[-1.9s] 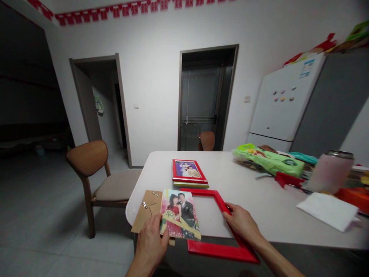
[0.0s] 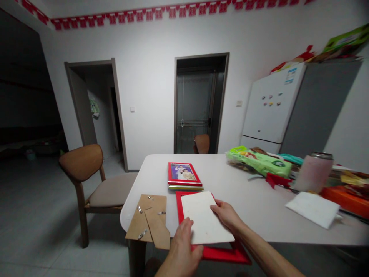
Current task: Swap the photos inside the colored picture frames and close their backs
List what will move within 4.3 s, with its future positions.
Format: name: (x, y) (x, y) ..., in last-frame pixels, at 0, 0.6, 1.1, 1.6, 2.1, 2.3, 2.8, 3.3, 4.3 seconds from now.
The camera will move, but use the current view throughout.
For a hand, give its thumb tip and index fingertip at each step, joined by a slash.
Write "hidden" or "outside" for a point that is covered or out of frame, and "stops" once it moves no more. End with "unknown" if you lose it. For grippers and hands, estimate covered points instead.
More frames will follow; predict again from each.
red picture frame: (209, 225) (209, 225) (209, 225) (209, 225) (209, 225) (209, 225) (199, 221) (200, 221) (197, 220)
photo of couple in red dress and dark suit: (204, 218) (199, 219) (200, 211) (200, 211) hidden hidden hidden hidden hidden
brown backing board with clips: (149, 219) (149, 219) (150, 212) (189, 217) (200, 219) (201, 220) (197, 218) (195, 219) (195, 219)
left hand: (198, 249)/(193, 220) (194, 264)/(191, 228) (138, 236)/(140, 217) (186, 243)/(186, 219) (199, 242)/(200, 232) (205, 250)/(203, 233) (203, 264)/(196, 232) (203, 262)/(195, 228) (198, 258)/(192, 239)
right hand: (212, 208)/(204, 202) (207, 207)/(209, 204) (153, 239)/(155, 218) (213, 235)/(202, 217) (222, 238)/(213, 224) (222, 237)/(213, 223) (215, 228)/(209, 221) (212, 215)/(207, 216) (207, 248)/(196, 243)

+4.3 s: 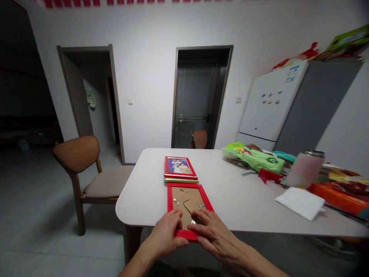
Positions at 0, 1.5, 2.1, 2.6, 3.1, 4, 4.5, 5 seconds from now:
red picture frame: (191, 210) (190, 216) (193, 216) (219, 194) (242, 198) (237, 199) stops
photo of couple in red dress and dark suit: hidden hidden hidden (223, 190) (242, 197) (237, 198) stops
red picture frame: (180, 167) (180, 167) (180, 167) (180, 167) (180, 167) (179, 168) (187, 192) (191, 210)
purple wedding photo with cream backing sheet: (180, 166) (180, 166) (180, 166) (180, 166) (180, 166) (179, 167) (188, 188) hidden
left hand: (190, 246)/(185, 228) (188, 257)/(184, 224) (204, 246)/(205, 227) (216, 196)/(202, 182) (235, 217)/(230, 203) (181, 187)/(177, 185) (182, 192)/(180, 188) (200, 245)/(206, 224)
right hand: (199, 237)/(188, 231) (183, 190)/(184, 193) (209, 193)/(206, 194) (229, 200)/(226, 193) (254, 197)/(248, 195) (183, 182)/(180, 175) (191, 186)/(190, 176) (209, 204)/(206, 193)

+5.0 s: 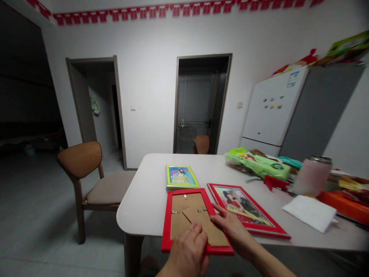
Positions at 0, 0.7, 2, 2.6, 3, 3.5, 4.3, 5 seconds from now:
brown backing board with clips: (193, 217) (183, 216) (183, 216) (183, 216) (183, 216) (185, 214) (145, 216) (139, 217)
left hand: (203, 257)/(209, 234) (205, 265)/(204, 239) (190, 263)/(182, 222) (196, 265)/(182, 223) (194, 259)/(181, 223) (179, 227)/(173, 208) (133, 216)/(133, 204) (200, 241)/(195, 217)
right hand: (211, 213)/(209, 201) (206, 217)/(200, 208) (179, 216)/(175, 214) (184, 199)/(184, 199) (189, 213)/(189, 206) (196, 217)/(192, 210) (205, 216)/(205, 209) (211, 213)/(211, 197)

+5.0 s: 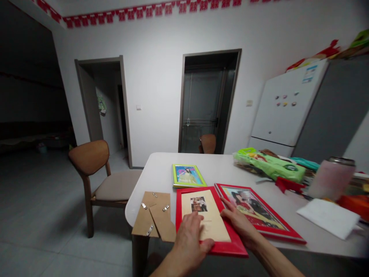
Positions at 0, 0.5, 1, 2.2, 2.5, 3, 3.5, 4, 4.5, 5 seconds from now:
purple wedding photo with cream backing sheet: (203, 215) (184, 192) (175, 216) (184, 199) (212, 216) (204, 216) (203, 218) (203, 218) (203, 218) hidden
brown backing board with clips: (154, 215) (154, 215) (154, 215) (154, 215) (154, 215) (154, 215) (154, 215) (153, 213) (181, 212) (204, 214)
left hand: (210, 241)/(204, 217) (187, 212)/(191, 195) (159, 224)/(160, 210) (180, 208)/(181, 197) (190, 225)/(184, 206) (197, 253)/(194, 226) (190, 259)/(188, 228) (141, 236)/(145, 215) (176, 237)/(177, 214) (204, 244)/(200, 225)
right hand: (220, 213)/(220, 197) (216, 208)/(218, 196) (219, 215)/(218, 210) (193, 200)/(188, 199) unknown

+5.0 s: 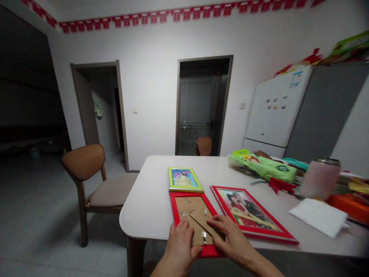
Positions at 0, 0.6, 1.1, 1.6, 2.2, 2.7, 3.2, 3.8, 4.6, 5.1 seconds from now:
red picture frame: (197, 222) (194, 222) (196, 223) (195, 225) (195, 224) (194, 225) (197, 233) (200, 226) (250, 204) (246, 209)
purple wedding photo with cream backing sheet: hidden hidden hidden hidden hidden hidden hidden hidden (255, 203) (243, 205)
brown backing board with clips: (195, 219) (192, 218) (190, 220) (190, 220) (190, 220) (190, 220) (190, 220) (204, 223) hidden hidden
left hand: (199, 249)/(195, 230) (193, 251)/(191, 233) (197, 260)/(186, 224) (197, 261)/(189, 230) (195, 262)/(189, 233) (194, 262)/(190, 231) outside/(185, 235) (204, 266)/(207, 236) (241, 222)/(234, 207) (215, 216)/(206, 204)
right hand: (216, 236)/(206, 222) (207, 229)/(202, 222) (208, 217)/(206, 221) (203, 245)/(193, 245) (195, 227)/(186, 223) (185, 218)/(176, 217) (189, 201)/(190, 204) (227, 208)/(222, 204) (262, 201)/(254, 197) (237, 197)/(232, 190)

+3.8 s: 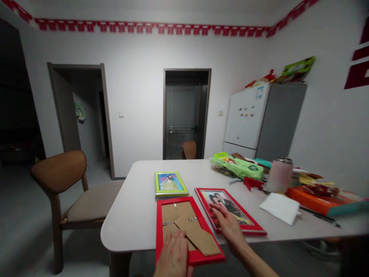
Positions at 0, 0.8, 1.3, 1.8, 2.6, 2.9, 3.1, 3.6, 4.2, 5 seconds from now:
red picture frame: (184, 229) (228, 203) (226, 208) stops
purple wedding photo with cream backing sheet: hidden (231, 202) (222, 205) stops
lime green picture frame: (170, 184) (170, 184) (170, 184) (170, 189) (179, 223) (178, 231) (177, 230) stops
left hand: (188, 270)/(191, 239) (221, 221)/(215, 208) (199, 218)/(191, 207) (166, 202)/(167, 202) (196, 258)/(199, 232) (200, 263)/(202, 248) (190, 274)/(189, 246) (171, 276)/(169, 249) (170, 273)/(169, 244) (172, 274)/(170, 239)
right hand: (209, 209)/(205, 206) (238, 199)/(232, 196) (218, 197)/(214, 191) (172, 203)/(170, 201) (195, 211)/(196, 198) (194, 227)/(190, 214) (195, 227)/(190, 216) (191, 222)/(187, 217) (166, 225)/(163, 224) (168, 206)/(168, 207)

